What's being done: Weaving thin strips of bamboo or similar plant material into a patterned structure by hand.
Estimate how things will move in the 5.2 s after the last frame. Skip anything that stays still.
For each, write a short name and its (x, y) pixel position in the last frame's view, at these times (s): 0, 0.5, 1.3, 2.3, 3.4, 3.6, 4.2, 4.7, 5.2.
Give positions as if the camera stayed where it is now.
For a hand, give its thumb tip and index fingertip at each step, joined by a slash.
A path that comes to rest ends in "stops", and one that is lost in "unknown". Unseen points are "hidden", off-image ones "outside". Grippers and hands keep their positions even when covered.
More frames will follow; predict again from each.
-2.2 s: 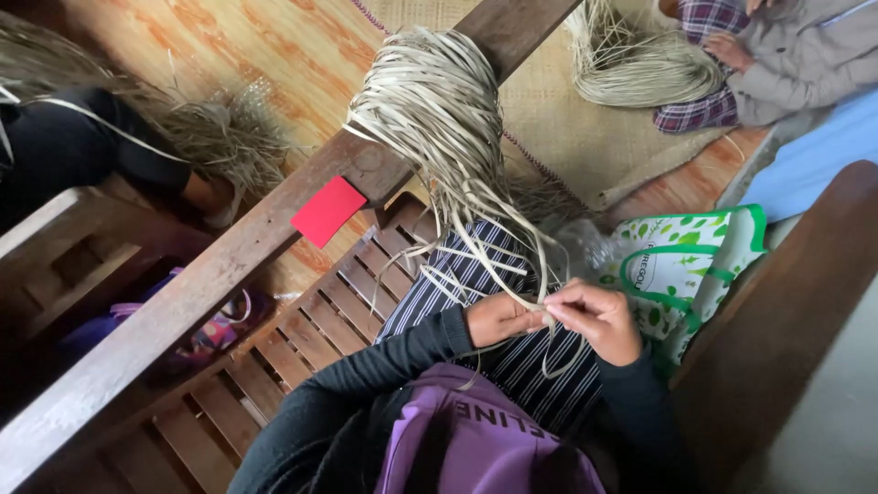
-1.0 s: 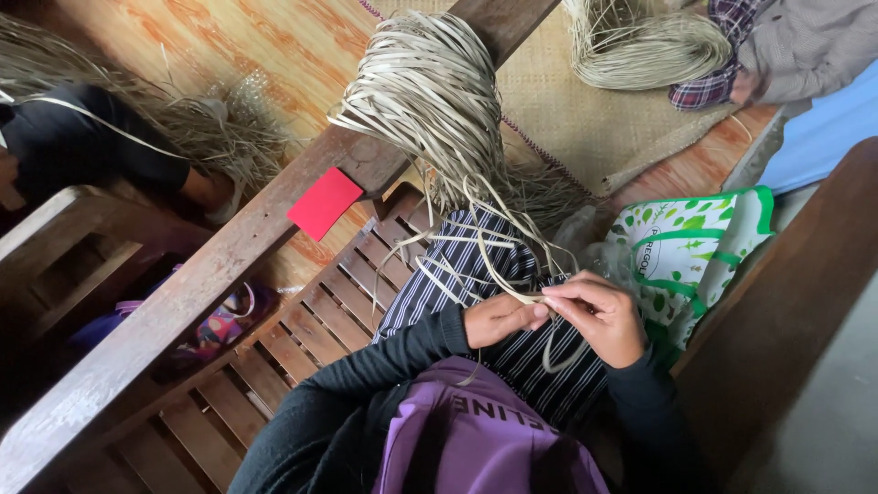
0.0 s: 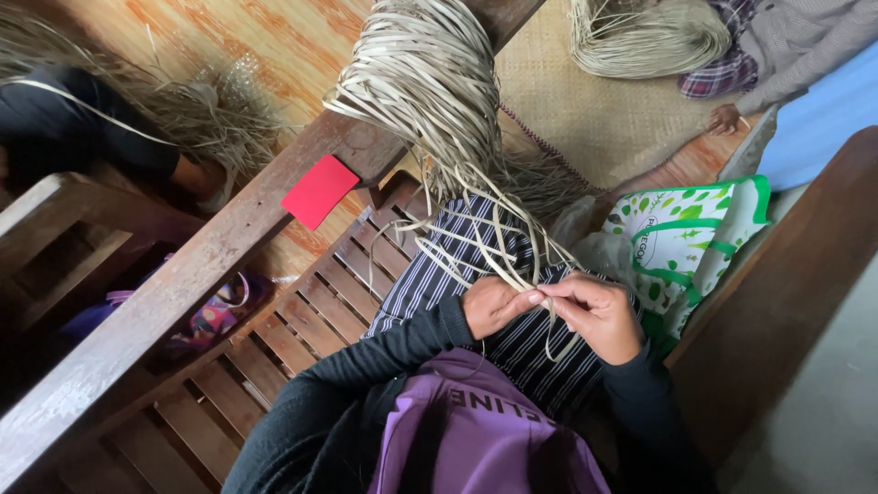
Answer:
partly woven bunch of pale plant strips: (532, 283) (530, 284) (533, 281) (539, 291) (539, 276) (541, 279) (540, 275) (541, 272) (542, 257)
left hand: (536, 299)/(522, 312) (533, 290)/(533, 293) (531, 290)/(538, 289) (548, 310)/(548, 319) (550, 297)/(547, 319) (545, 303)/(539, 321) (550, 296)/(540, 313) (549, 291)/(538, 306) (545, 276)/(537, 287)
right hand: (546, 299)/(539, 290) (540, 303)/(544, 312) (544, 291)/(547, 277) (549, 316)/(544, 294) (551, 286)/(557, 288) (548, 291)/(557, 288) (547, 286)/(565, 282) (534, 284)/(544, 285) (543, 266)/(559, 261)

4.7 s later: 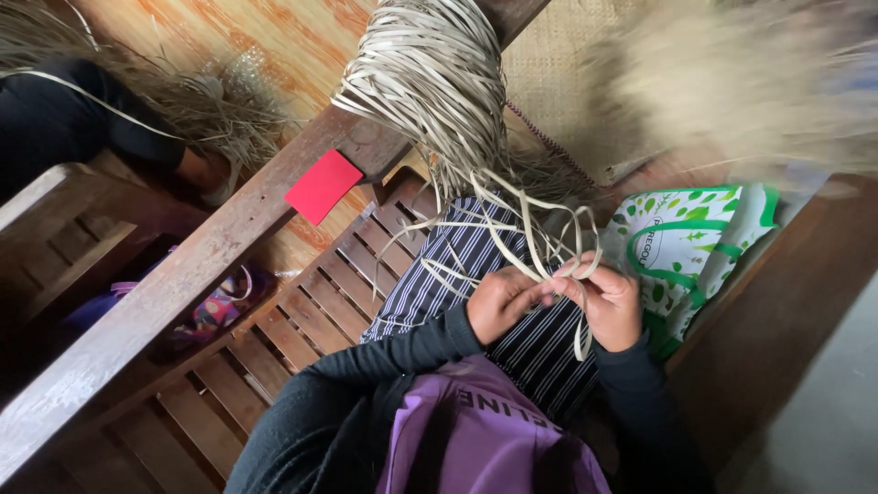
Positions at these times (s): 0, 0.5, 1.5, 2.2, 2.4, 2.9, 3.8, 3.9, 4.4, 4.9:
partly woven bunch of pale plant strips: (546, 270) (548, 256) (557, 258) (557, 261) (550, 260) (536, 259) (534, 255) (535, 257) (537, 260) (544, 265)
left hand: (553, 290)/(543, 305) (550, 275)/(542, 286) (551, 276)/(545, 290) (549, 274)/(544, 286) (546, 275)/(542, 289) (546, 274)/(541, 290) (537, 265)/(536, 296) (540, 268)/(536, 297) (537, 270)/(537, 296) (549, 282)/(544, 303)
right hand: (539, 282)/(549, 284) (548, 265)/(565, 260) (562, 273)/(565, 261) (565, 266)/(570, 257) (564, 267)/(559, 260) (560, 265)/(546, 260) (543, 265)/(543, 260) (544, 266)/(544, 262) (540, 272)/(564, 263) (549, 280)/(545, 269)

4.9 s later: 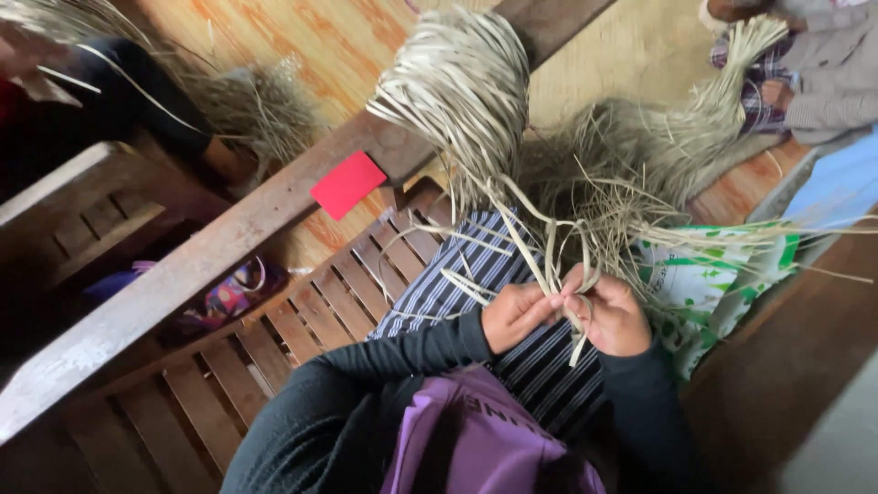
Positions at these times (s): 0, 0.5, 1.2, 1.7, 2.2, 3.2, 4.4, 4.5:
left hand: (560, 299)/(554, 321) (560, 296)/(560, 290) (566, 305)/(561, 302) (571, 305)/(563, 296) (568, 295)/(562, 290) stops
right hand: (561, 298)/(557, 287) (564, 288)/(567, 283) (562, 297)/(564, 290) (570, 288)/(571, 288) (573, 285)/(582, 287) (569, 282)/(573, 275) stops

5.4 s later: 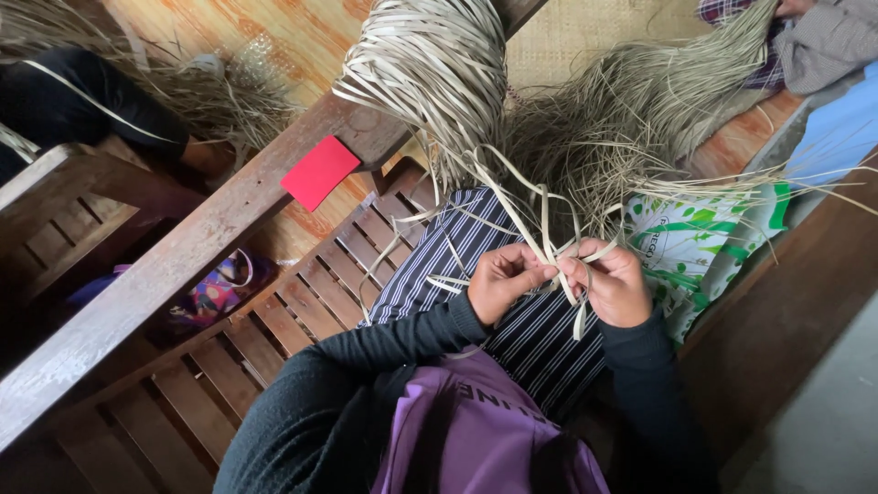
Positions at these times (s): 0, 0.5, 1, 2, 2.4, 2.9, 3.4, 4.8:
partly woven bunch of pale plant strips: (553, 258) (553, 259) (550, 260) (541, 255) (547, 259) (552, 262) (529, 230) (471, 213)
left hand: (563, 274)/(553, 268) (565, 273)/(552, 270) (561, 277)/(546, 271) (551, 265)/(537, 263) (557, 269)/(545, 266) (565, 273)/(553, 270) (531, 231)/(523, 238) (473, 220)/(472, 218)
right hand: (559, 261)/(569, 269) (565, 262)/(575, 267) (558, 261)/(564, 270) (547, 258)/(556, 260) (557, 268)/(565, 264) (563, 260)/(573, 250) (618, 182)/(630, 166) (443, 77)/(447, 76)

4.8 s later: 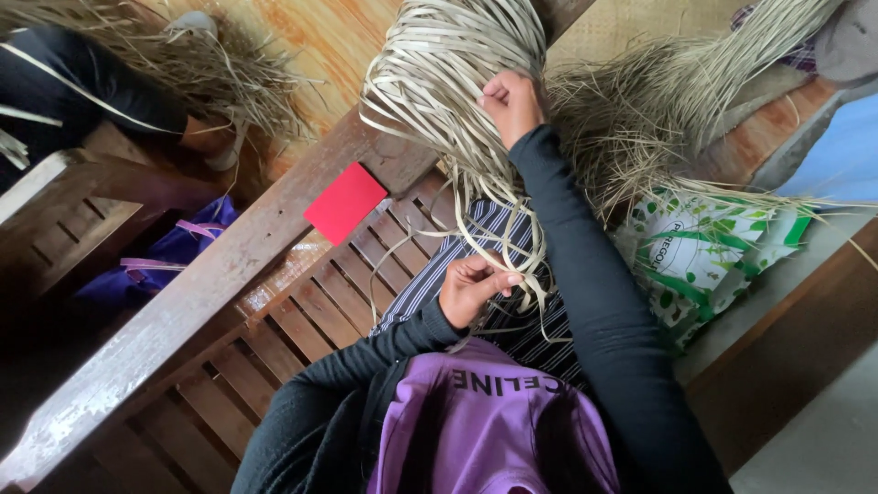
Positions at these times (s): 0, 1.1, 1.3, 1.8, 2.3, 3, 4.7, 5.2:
partly woven bunch of pale plant strips: (516, 272) (616, 292) (635, 323) (601, 340) (582, 290) (578, 283) (433, 331) (549, 247)
left hand: (517, 279)/(517, 278) (629, 316)/(634, 305) (646, 351)/(656, 342) (599, 354)/(619, 351) (583, 299)/(576, 291) (579, 302)/(578, 292) (402, 244)/(500, 277) (553, 251)/(549, 247)
right hand: (484, 99)/(489, 100) (654, 297)/(647, 289) (697, 348)/(675, 331) (808, 310)/(761, 310) (603, 277)/(596, 270) (599, 265)/(597, 269) (767, 177)/(775, 178) unknown

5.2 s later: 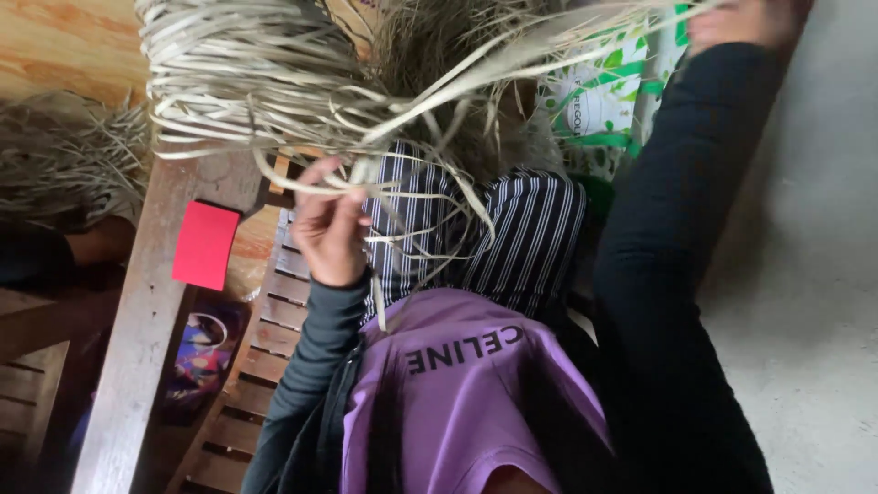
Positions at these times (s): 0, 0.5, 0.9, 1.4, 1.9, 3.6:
partly woven bunch of pale plant strips: (362, 181) (479, 235) (436, 185) (450, 209) (441, 208) (435, 202)
left hand: (367, 183)/(362, 181) (480, 262)/(485, 244) (428, 197)/(429, 190) (456, 221)/(450, 211) (436, 215)/(438, 207) (428, 202)/(433, 195)

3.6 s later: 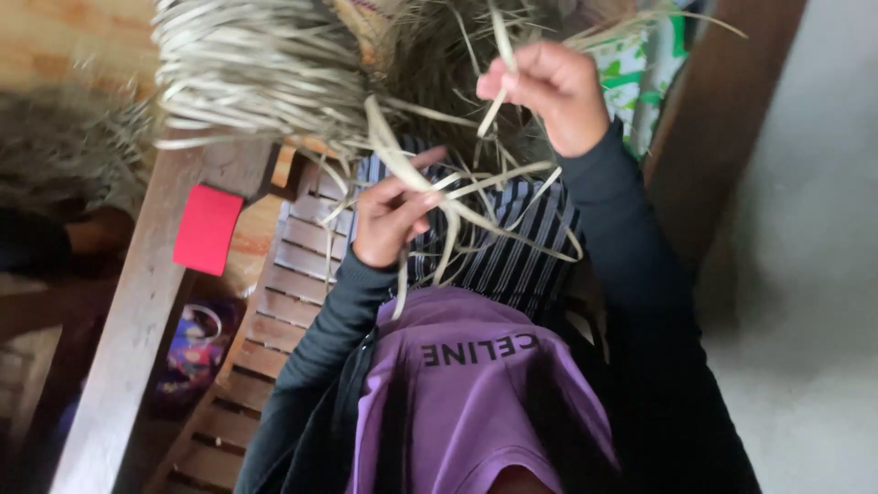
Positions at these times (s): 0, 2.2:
partly woven bunch of pale plant strips: (442, 196) (456, 177)
left hand: (435, 197)/(440, 190) (454, 181)/(450, 177)

